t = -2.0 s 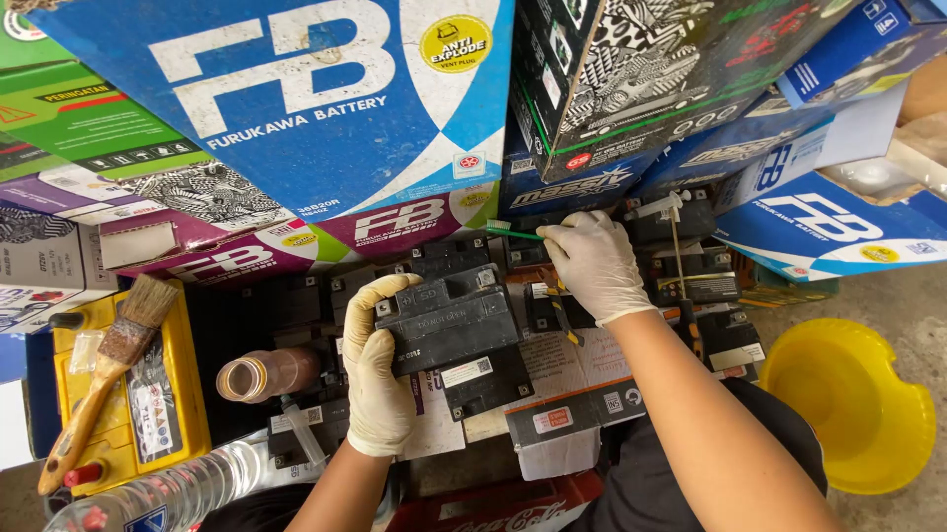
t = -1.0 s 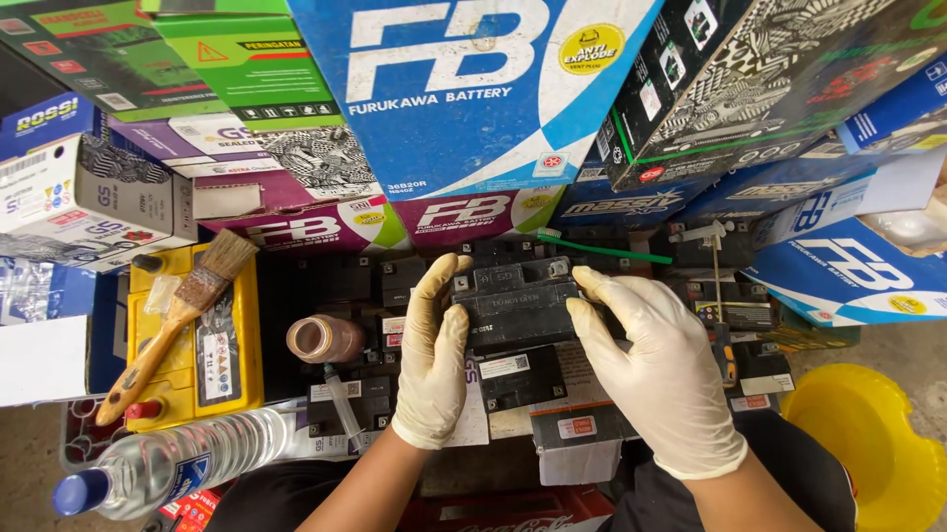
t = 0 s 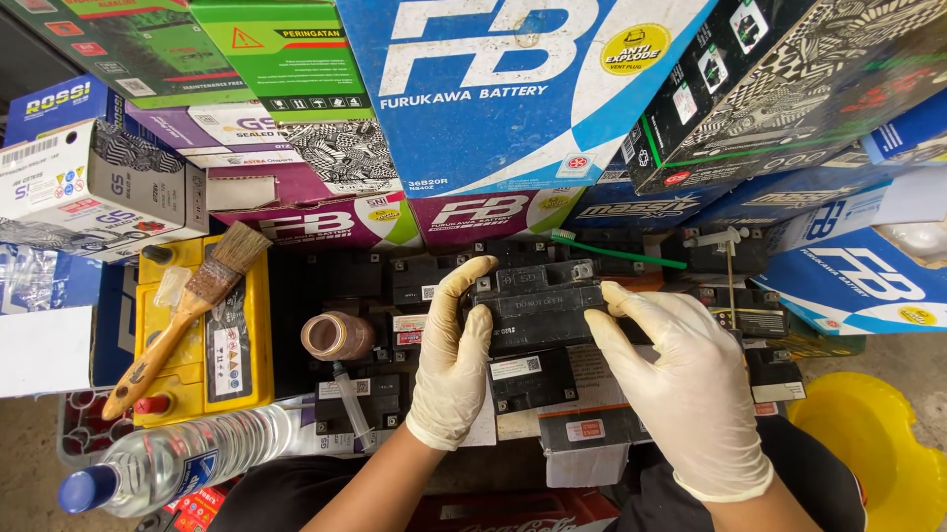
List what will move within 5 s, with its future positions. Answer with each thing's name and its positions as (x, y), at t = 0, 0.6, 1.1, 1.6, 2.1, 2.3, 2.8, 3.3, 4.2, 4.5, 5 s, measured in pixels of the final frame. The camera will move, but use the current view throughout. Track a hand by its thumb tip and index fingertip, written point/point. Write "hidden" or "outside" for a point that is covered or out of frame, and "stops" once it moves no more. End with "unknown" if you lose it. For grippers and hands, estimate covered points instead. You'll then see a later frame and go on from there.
black battery cover strip: (542, 301) (546, 301) (553, 302) (445, 293) (440, 322) (445, 322) (446, 322) (446, 331) (435, 328) stops
yellow and black pliers: (624, 330) (624, 330) (624, 330) (624, 330) (624, 330) (624, 330) (619, 314) (648, 303) (546, 324) (517, 315) (515, 311)
left hand: (480, 309)/(484, 265) (484, 313)/(503, 279) (492, 313)/(505, 294) (404, 348)/(388, 320) (421, 350)/(415, 331) (424, 348)/(422, 333) (425, 346)/(423, 335) (422, 351)/(415, 322) (471, 275)/(484, 237) (406, 405)/(395, 360) (448, 308)/(471, 262)
right hand: (599, 320)/(607, 286) (615, 298)/(605, 282) (619, 297)/(615, 285) (590, 304)/(582, 280) (707, 246)/(685, 229) (619, 311)/(639, 282) (607, 347)/(632, 293) (629, 329)/(650, 285) (546, 355)/(544, 301) (522, 333)/(517, 284) (531, 333)/(511, 282)

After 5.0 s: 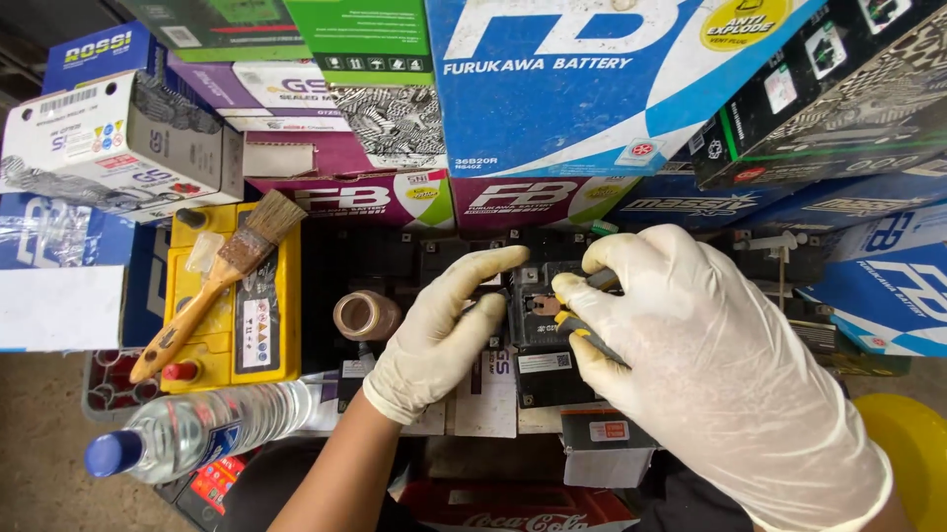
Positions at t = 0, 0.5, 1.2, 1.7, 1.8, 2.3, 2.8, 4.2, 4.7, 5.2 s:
black battery cover strip: (490, 324) (490, 324) (490, 324) (490, 324) (490, 324) (490, 324) (490, 324) (476, 298) (482, 302) (436, 317)
yellow and black pliers: (571, 310) (552, 302) (544, 304) (569, 302) (573, 305) (582, 330) (589, 320) (584, 321) (602, 316) (614, 320)
left hand: (494, 300)/(522, 253) (514, 297)/(527, 256) (513, 296)/(529, 255) (509, 314)/(519, 274) (513, 322)/(517, 290) (523, 324)/(523, 313) (482, 293)/(479, 278) (482, 314)/(451, 325) (491, 326)/(493, 294) (562, 366)/(527, 273)
right hand: (585, 335)/(568, 278) (534, 318)/(545, 248) (552, 296)/(561, 253) (593, 275)/(586, 252) (594, 274)/(584, 249) (587, 278)/(573, 263) (613, 260)/(584, 247) (605, 261)/(583, 247) (624, 249)/(602, 236) (631, 262)/(620, 238)

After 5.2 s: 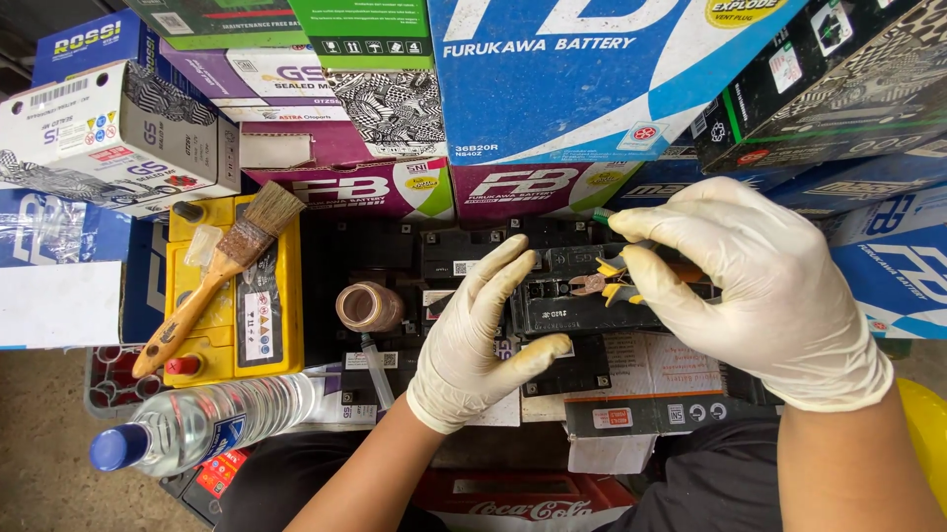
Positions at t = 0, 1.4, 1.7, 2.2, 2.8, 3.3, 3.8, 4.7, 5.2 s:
left hand: (563, 349)/(527, 256) (563, 339)/(531, 258) (562, 338)/(531, 259) (562, 338)/(532, 258) (561, 338)/(544, 276) stops
right hand: (631, 241)/(620, 217) (606, 262)/(607, 236) (614, 244)/(604, 222) (617, 250)/(612, 233) (604, 257)/(610, 226) (615, 262)/(616, 226) (604, 255)/(604, 219) (614, 234)/(606, 219) (625, 225)/(606, 223)

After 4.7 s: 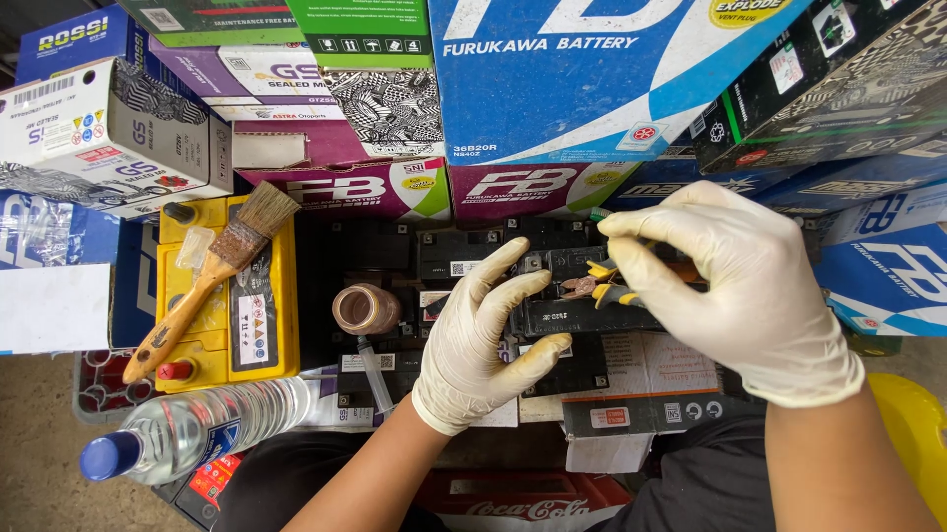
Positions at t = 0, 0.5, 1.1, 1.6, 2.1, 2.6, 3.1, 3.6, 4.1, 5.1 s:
yellow and black pliers: (604, 282) (604, 280) (590, 281) (581, 276) (577, 280) (755, 347) (776, 483) (710, 457) (710, 473) outside
flattened cardboard box: (670, 409) (670, 409) (670, 409) (670, 409) (670, 409) (670, 409) (670, 409) (670, 409) (670, 409) (731, 422)
left hand: (563, 341)/(539, 273) (556, 337)/(538, 279) (509, 312)/(514, 270) (507, 306)/(511, 265) (520, 324)/(520, 276) (526, 426)/(515, 378) (632, 513)/(608, 493) (631, 471)/(621, 447) outside/(634, 497) (591, 432)/(628, 387)
right hand: (615, 237)/(607, 222) (626, 228)/(605, 226) (611, 229)/(592, 226) (593, 255)/(583, 223) (569, 317)/(578, 239) (732, 357)/(772, 313) (773, 463)/(762, 453) (695, 454)/(696, 438) (714, 456)/(705, 445) outside

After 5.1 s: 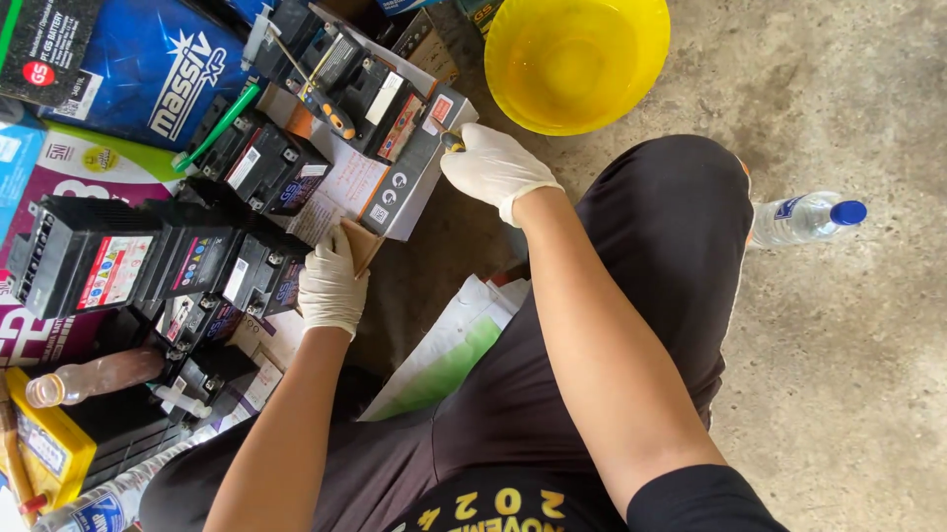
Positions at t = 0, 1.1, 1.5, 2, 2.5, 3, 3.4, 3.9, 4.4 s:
yellow and black pliers: (454, 143) (394, 237) (360, 237) (355, 241) (370, 235) (457, 183) (474, 180) (487, 151) (481, 238)
flattened cardboard box: (400, 174) (386, 184) (401, 178) (394, 176) (397, 172) (398, 179) (380, 184) (386, 183) (375, 192)
left hand: (366, 278)/(335, 230) (342, 275)/(334, 234) (357, 270)/(342, 235) (355, 249)/(336, 237) (354, 239)/(339, 235) (380, 212)/(395, 191) (398, 237)/(412, 200) (404, 252)/(397, 208) (422, 272)/(425, 239)
right hand: (445, 159)/(458, 156) (386, 251)/(383, 252) (355, 252)/(351, 240) (357, 258)/(353, 243) (370, 245)/(373, 225) (447, 194)/(456, 189) (463, 178)/(473, 174) (462, 146)/(479, 143) (450, 251)/(473, 241)

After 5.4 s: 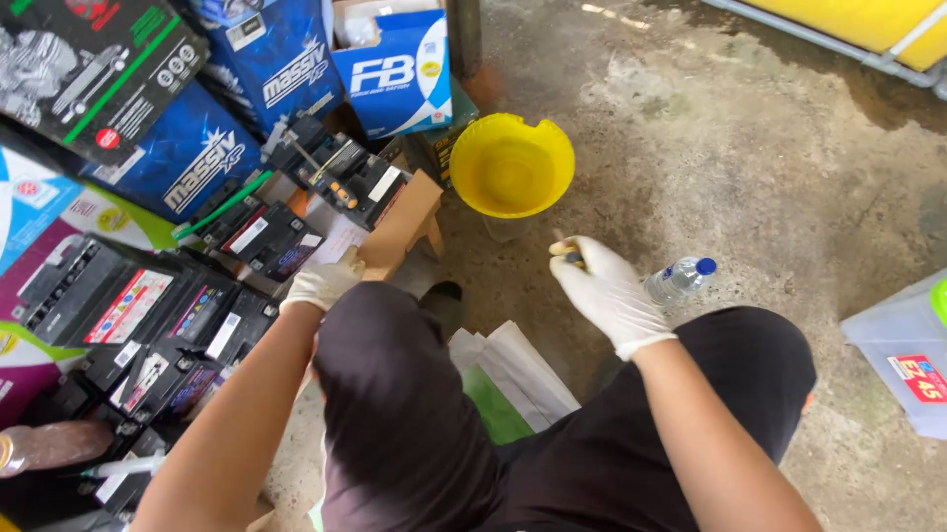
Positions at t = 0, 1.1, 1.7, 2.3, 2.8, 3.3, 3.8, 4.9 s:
yellow and black pliers: (570, 253) (546, 193) (601, 196) (581, 212) (608, 248) (606, 228) (566, 351) (458, 467)
flattened cardboard box: (389, 236) (382, 241) (382, 242) (384, 243) (383, 255) (383, 255) (383, 255) hidden
green and white plastic sack: (503, 392) (503, 392) (503, 392) (503, 392) (503, 392) (503, 381) (469, 479) outside
left hand: (365, 268)/(355, 250) (389, 286)/(361, 266) (408, 287)/(358, 263) (406, 277)/(356, 261) (485, 359)/(471, 324) (495, 358)/(480, 331) (432, 393)/(428, 394) outside/(333, 531)
right hand: (550, 264)/(553, 248) (511, 210)/(524, 171) (570, 208)/(575, 182) (555, 222)/(555, 193) (592, 256)/(579, 229) (601, 236)/(589, 232) (555, 361)/(558, 353) (458, 474)/(446, 460)

